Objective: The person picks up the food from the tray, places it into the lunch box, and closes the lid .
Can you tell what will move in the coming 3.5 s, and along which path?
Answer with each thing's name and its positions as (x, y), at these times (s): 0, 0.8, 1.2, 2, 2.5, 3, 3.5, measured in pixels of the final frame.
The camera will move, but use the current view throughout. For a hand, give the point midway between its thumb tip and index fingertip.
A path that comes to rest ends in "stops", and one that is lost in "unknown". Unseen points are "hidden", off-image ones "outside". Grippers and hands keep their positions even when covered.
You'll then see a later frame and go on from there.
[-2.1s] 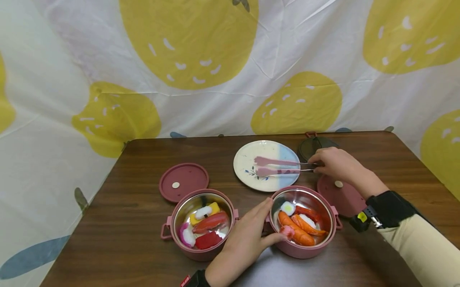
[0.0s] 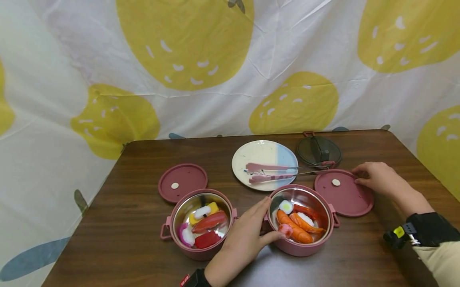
round pink inner lid: (344, 193) (359, 188) (368, 185) (340, 185) (319, 203) (301, 207) (298, 201)
right hand: (341, 175) (358, 167) (368, 164) (337, 163) (307, 172) (293, 177) (302, 177)

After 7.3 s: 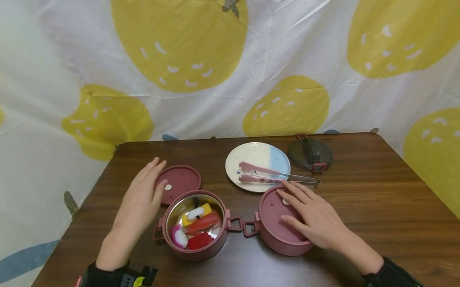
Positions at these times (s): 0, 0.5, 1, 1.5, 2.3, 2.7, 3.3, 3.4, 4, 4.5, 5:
round pink inner lid: (177, 183) (177, 183) (175, 184) (168, 178) (181, 185) (193, 211) (194, 218) stops
left hand: (170, 170) (156, 187) (161, 196) (157, 190) (164, 201) (171, 222) (172, 230) (172, 231) (192, 207) stops

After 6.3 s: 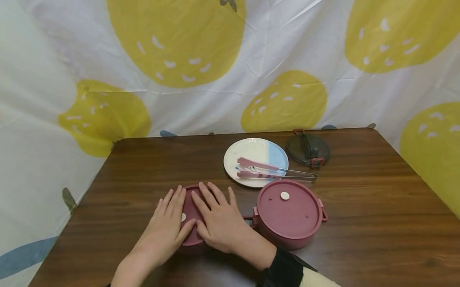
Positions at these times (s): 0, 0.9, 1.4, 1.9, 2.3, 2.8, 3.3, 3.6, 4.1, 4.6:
round pink inner lid: (289, 210) (289, 210) (289, 210) (289, 209) (287, 195) (215, 187) (186, 197) (185, 199) stops
pink lunch box tier with salmon sushi: (289, 241) (289, 241) (289, 241) (289, 240) (288, 230) (216, 225) (188, 233) (188, 235) stops
left hand: (191, 200) (238, 200) (266, 212) (260, 204) (252, 190) (182, 182) (157, 194) (156, 197) (159, 210) (157, 212)
right hand: (193, 202) (244, 198) (296, 206) (298, 204) (299, 192) (242, 181) (211, 189) (210, 191) (227, 198) (224, 203)

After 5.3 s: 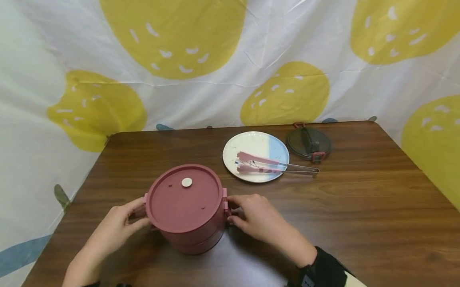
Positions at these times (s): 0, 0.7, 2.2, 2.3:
left hand: (159, 203) (159, 203) (161, 192) (161, 192)
right hand: (224, 203) (221, 204) (227, 194) (237, 177)

